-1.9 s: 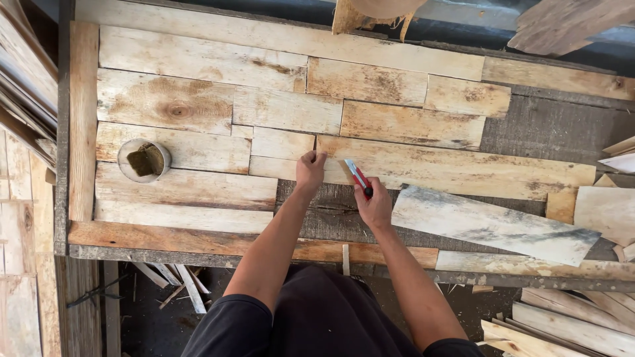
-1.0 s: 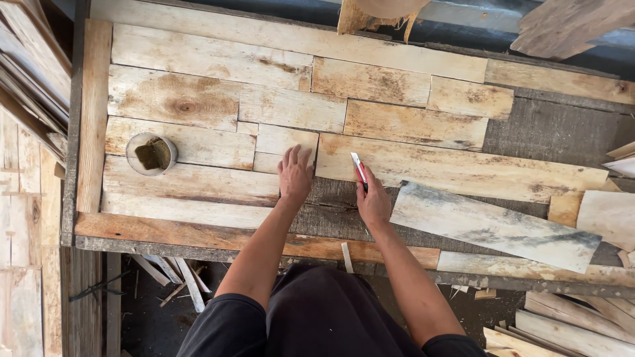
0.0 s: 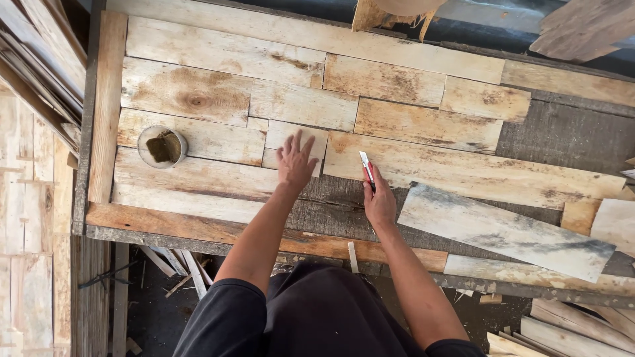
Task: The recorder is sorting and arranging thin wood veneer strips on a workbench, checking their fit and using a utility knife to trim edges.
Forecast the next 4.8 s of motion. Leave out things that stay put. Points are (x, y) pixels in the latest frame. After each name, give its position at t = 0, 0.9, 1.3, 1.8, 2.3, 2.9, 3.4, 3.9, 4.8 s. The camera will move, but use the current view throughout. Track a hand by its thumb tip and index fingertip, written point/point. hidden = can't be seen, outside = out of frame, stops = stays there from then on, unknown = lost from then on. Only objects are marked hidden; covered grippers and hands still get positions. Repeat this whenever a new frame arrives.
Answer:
red utility knife: (368, 171) (331, 170) (335, 171) (326, 158) (331, 137) (331, 136) (338, 161) (336, 165) (337, 176)
left hand: (317, 161)/(313, 137) (317, 165)/(309, 137) (315, 162)/(307, 135) (314, 161)/(305, 134) (314, 161)/(304, 135) (313, 161)/(304, 134) (315, 177)/(305, 136) (318, 178)/(314, 140) (308, 162)/(316, 142)
right hand: (366, 183)/(376, 164) (331, 185)/(335, 162) (331, 184)/(336, 163) (321, 171)/(334, 154) (324, 147)/(327, 146) (324, 146)/(326, 143) (329, 171)/(332, 175) (328, 176)/(332, 178) (329, 187)/(340, 175)

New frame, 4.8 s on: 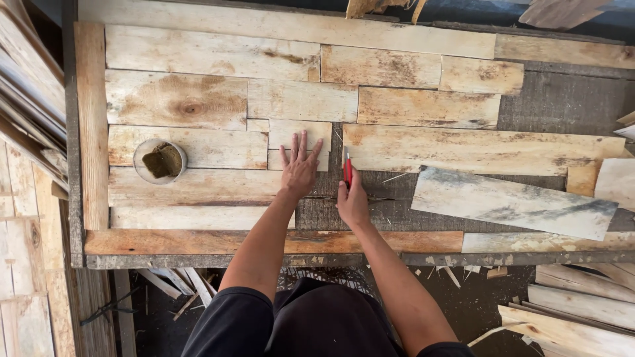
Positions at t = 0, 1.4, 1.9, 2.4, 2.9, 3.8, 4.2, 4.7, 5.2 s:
red utility knife: (347, 170) (334, 143) (332, 140) (332, 140) (331, 136) (333, 144) (332, 149) (330, 157) (334, 171)
right hand: (342, 182)/(350, 168) (327, 158)/(344, 139) (324, 155)/(341, 135) (325, 156)/(338, 132) (324, 154)/(338, 129) (324, 164)/(337, 137) (324, 169)/(337, 141) (323, 177)/(336, 151) (329, 183)/(342, 157)

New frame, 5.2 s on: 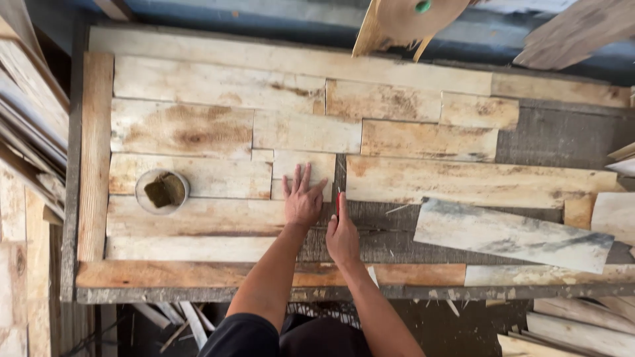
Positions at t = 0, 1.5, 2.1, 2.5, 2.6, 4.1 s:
red utility knife: (338, 203) (337, 173) (337, 172) (337, 169) (337, 168) (337, 201)
right hand: (333, 215)/(346, 189) (330, 185)/(346, 163) (332, 183)/(345, 158) (332, 182)/(344, 158) (332, 184)/(344, 159) (334, 209)/(343, 184)

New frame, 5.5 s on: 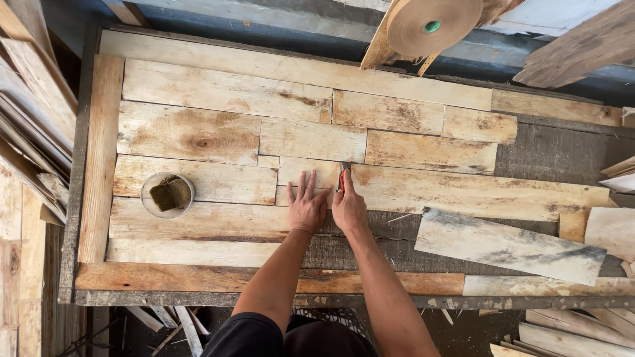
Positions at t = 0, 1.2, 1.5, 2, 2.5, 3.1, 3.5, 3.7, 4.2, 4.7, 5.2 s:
red utility knife: (341, 180) (347, 184) (343, 180) (342, 178) (340, 210) (343, 179) (342, 179) (342, 178) (342, 179) (341, 181) (339, 190)
right hand: (339, 191)/(351, 168) (344, 195)/(354, 173) (340, 189)/(350, 167) (338, 187)/(349, 166) (335, 222)/(346, 197) (341, 189)/(350, 166) (337, 190)/(349, 167) (338, 190)/(350, 168) (338, 190)/(351, 168) (337, 189)/(349, 167) (335, 202)/(346, 178)

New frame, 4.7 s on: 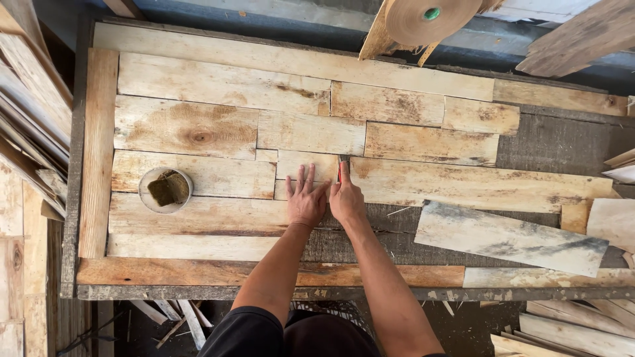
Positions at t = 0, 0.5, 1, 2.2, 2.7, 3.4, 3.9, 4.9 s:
red utility knife: (339, 174) (338, 183) (343, 198) (339, 203) (351, 171) (332, 151) (353, 198) (398, 185)
left hand: (325, 191)/(330, 181) (324, 192)/(329, 182) (322, 190)/(329, 180) (322, 191)/(329, 180) (323, 191)/(329, 180) (321, 192)/(328, 181) (323, 192)/(329, 183) (340, 178)/(337, 180)
right hand: (336, 182)/(348, 160) (333, 196)/(345, 171) (338, 212)/(349, 189) (336, 214)/(347, 192) (343, 180)/(353, 181) (334, 169)/(345, 157) (345, 218)/(351, 214) (393, 196)/(399, 191)

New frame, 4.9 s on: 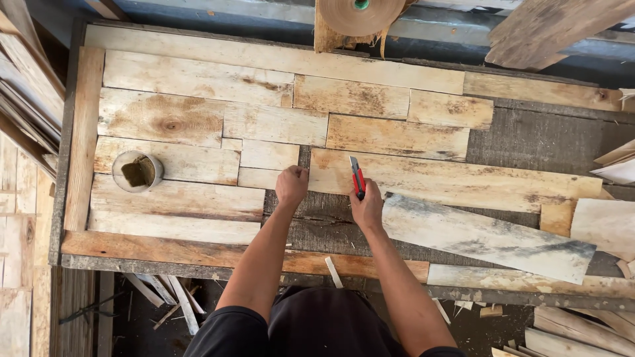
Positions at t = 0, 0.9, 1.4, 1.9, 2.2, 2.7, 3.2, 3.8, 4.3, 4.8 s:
red utility knife: (358, 178) (351, 181) (353, 185) (351, 186) (350, 186) (350, 183) (400, 195) (418, 181) (414, 183) (427, 180)
long yellowish veneer strip: (454, 183) (443, 181) (443, 182) (442, 182) stops
left hand: (305, 170)/(304, 172) (301, 166)/(297, 171) (300, 166)/(297, 172) (299, 165)/(295, 170) (292, 173)/(291, 168) (329, 197)/(334, 173) (327, 197)/(333, 171) (352, 182)/(328, 168) (397, 189)/(396, 164) (398, 189)/(395, 165)
right hand: (353, 188)/(359, 183) (345, 192)/(353, 186) (346, 196)/(353, 185) (345, 197)/(355, 185) (345, 199)/(356, 184) (346, 195)/(355, 182) (393, 205)/(406, 191) (415, 191)/(428, 174) (416, 193)/(425, 179) (421, 187)/(429, 180)

